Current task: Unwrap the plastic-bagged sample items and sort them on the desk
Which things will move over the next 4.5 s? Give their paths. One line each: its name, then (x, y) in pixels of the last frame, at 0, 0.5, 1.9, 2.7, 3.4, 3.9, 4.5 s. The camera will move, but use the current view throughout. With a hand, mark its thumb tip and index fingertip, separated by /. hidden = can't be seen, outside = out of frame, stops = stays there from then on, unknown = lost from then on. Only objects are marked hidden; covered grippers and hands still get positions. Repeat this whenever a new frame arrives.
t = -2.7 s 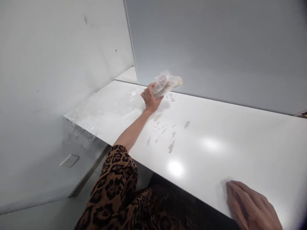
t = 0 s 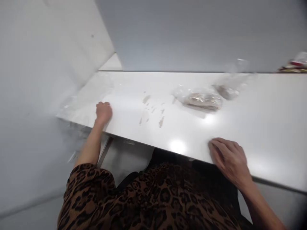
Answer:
gold foil snack bar: (202, 103) (202, 103) (212, 104) (214, 108) stops
brown snack in clear packet: (226, 91) (226, 91) (226, 91) (220, 101) (215, 110) (202, 95) (206, 111)
large clear plastic wrap: (232, 84) (232, 84) (232, 84) (235, 105) (227, 121) (219, 100) (233, 128)
clear plastic wrap: (197, 99) (197, 99) (206, 101) (188, 97) stops
left hand: (111, 107)/(110, 105) (223, 136)/(222, 122) (193, 107)/(191, 98) (190, 91)/(181, 85) (222, 113)/(208, 103) (205, 100)/(199, 88) (215, 109)/(212, 107)
right hand: (213, 148)/(209, 144) (227, 149)/(235, 135) (216, 103)/(211, 95) (223, 120)/(229, 121) (215, 148)/(220, 144) (234, 102)/(230, 92) (253, 95)/(249, 100)

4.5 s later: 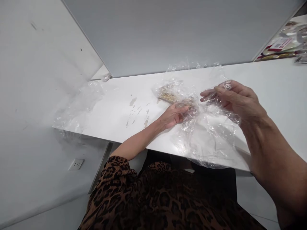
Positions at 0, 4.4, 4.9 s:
brown snack in clear packet: (189, 107) (200, 118) (200, 118)
large clear plastic wrap: (209, 121) (11, 25) (71, 75)
left hand: (191, 105)/(190, 103) outside/(70, 5) (88, 85)/(83, 83)

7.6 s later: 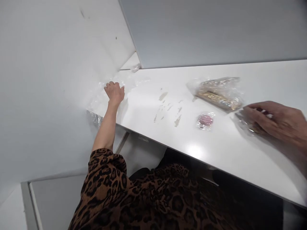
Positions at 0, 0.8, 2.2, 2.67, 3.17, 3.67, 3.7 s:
tan snack in clear packet: (220, 84) (214, 68) (252, 111) (263, 129) (261, 113) (235, 108) (234, 107)
large clear plastic wrap: (115, 86) (129, 95) stops
clear plastic wrap: (221, 84) (230, 58) (285, 101) (303, 117) (280, 97) (238, 101) (235, 99)
left hand: (126, 87)/(122, 85) (211, 69)/(214, 67) (248, 87)/(262, 92) (275, 133)/(284, 119) (253, 90)/(274, 94) (225, 83)/(250, 86) (225, 82)/(248, 85)
right hand: (251, 113)/(251, 113) (267, 104)/(262, 108) outside outside (283, 106)/(283, 97) (277, 129)/(274, 130) (272, 133)/(270, 134)

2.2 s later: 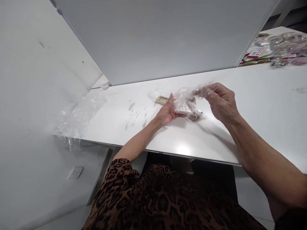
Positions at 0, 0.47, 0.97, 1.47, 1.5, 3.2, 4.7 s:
tan snack in clear packet: (181, 107) (188, 117) (184, 108) (172, 107) (171, 107) (188, 107) (200, 100)
clear plastic wrap: (188, 99) (203, 106) (185, 97) (165, 103) (163, 102) (180, 117) (160, 91)
left hand: (174, 93)/(184, 95) (191, 119)/(197, 109) (176, 95)/(188, 95) (162, 92)/(177, 92) (162, 92)/(175, 92) (176, 96)/(180, 97) (130, 58)/(140, 57)
right hand: (203, 90)/(202, 93) (221, 82)/(228, 85) (186, 102)/(188, 97) (182, 116)/(184, 117) (182, 119)/(183, 120) (194, 91)/(188, 98) (193, 102)/(195, 92)

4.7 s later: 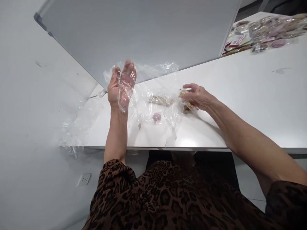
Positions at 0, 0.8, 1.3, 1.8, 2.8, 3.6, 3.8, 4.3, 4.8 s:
gold foil snack bar: (160, 100) (160, 100) (160, 100) (160, 100) (163, 103) (172, 96) (172, 98) (156, 89) (163, 90)
tan snack in clear packet: (185, 95) (186, 101) (186, 101) (183, 101) (180, 101) (180, 101) (180, 101) hidden hidden
clear plastic wrap: (144, 93) (92, 107) (77, 116) (73, 115) stops
clear plastic wrap: (160, 98) (160, 98) (160, 98) (160, 98) (167, 96) (179, 81) (180, 78) (151, 83) (160, 79)
left hand: (115, 68)/(123, 65) (56, 111)/(60, 104) (78, 122)/(81, 123) (107, 115)/(109, 115) (161, 95)/(158, 97) (163, 90)/(167, 89) (168, 92)/(174, 97) (157, 81)/(158, 89) (150, 81)/(156, 85)
right hand: (180, 98)/(182, 88) (183, 99)/(188, 95) (185, 100)/(188, 98) (183, 99)/(183, 93) (172, 102)/(176, 89) (181, 74)/(183, 76) (182, 71)/(184, 74) (159, 92)/(163, 88) (162, 89)/(165, 90)

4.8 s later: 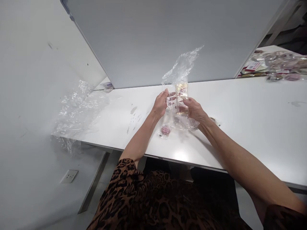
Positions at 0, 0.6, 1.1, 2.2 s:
gold foil snack bar: (182, 98) (186, 104) (183, 101) (179, 108)
clear plastic wrap: (179, 86) (175, 97) (172, 107) (164, 98)
left hand: (168, 86)/(172, 91) (159, 83)/(168, 86) (178, 94)/(175, 96) (156, 84)/(165, 82)
right hand: (180, 97)/(181, 98) (181, 102)/(186, 99) (189, 91)/(183, 100) (180, 103)/(182, 102)

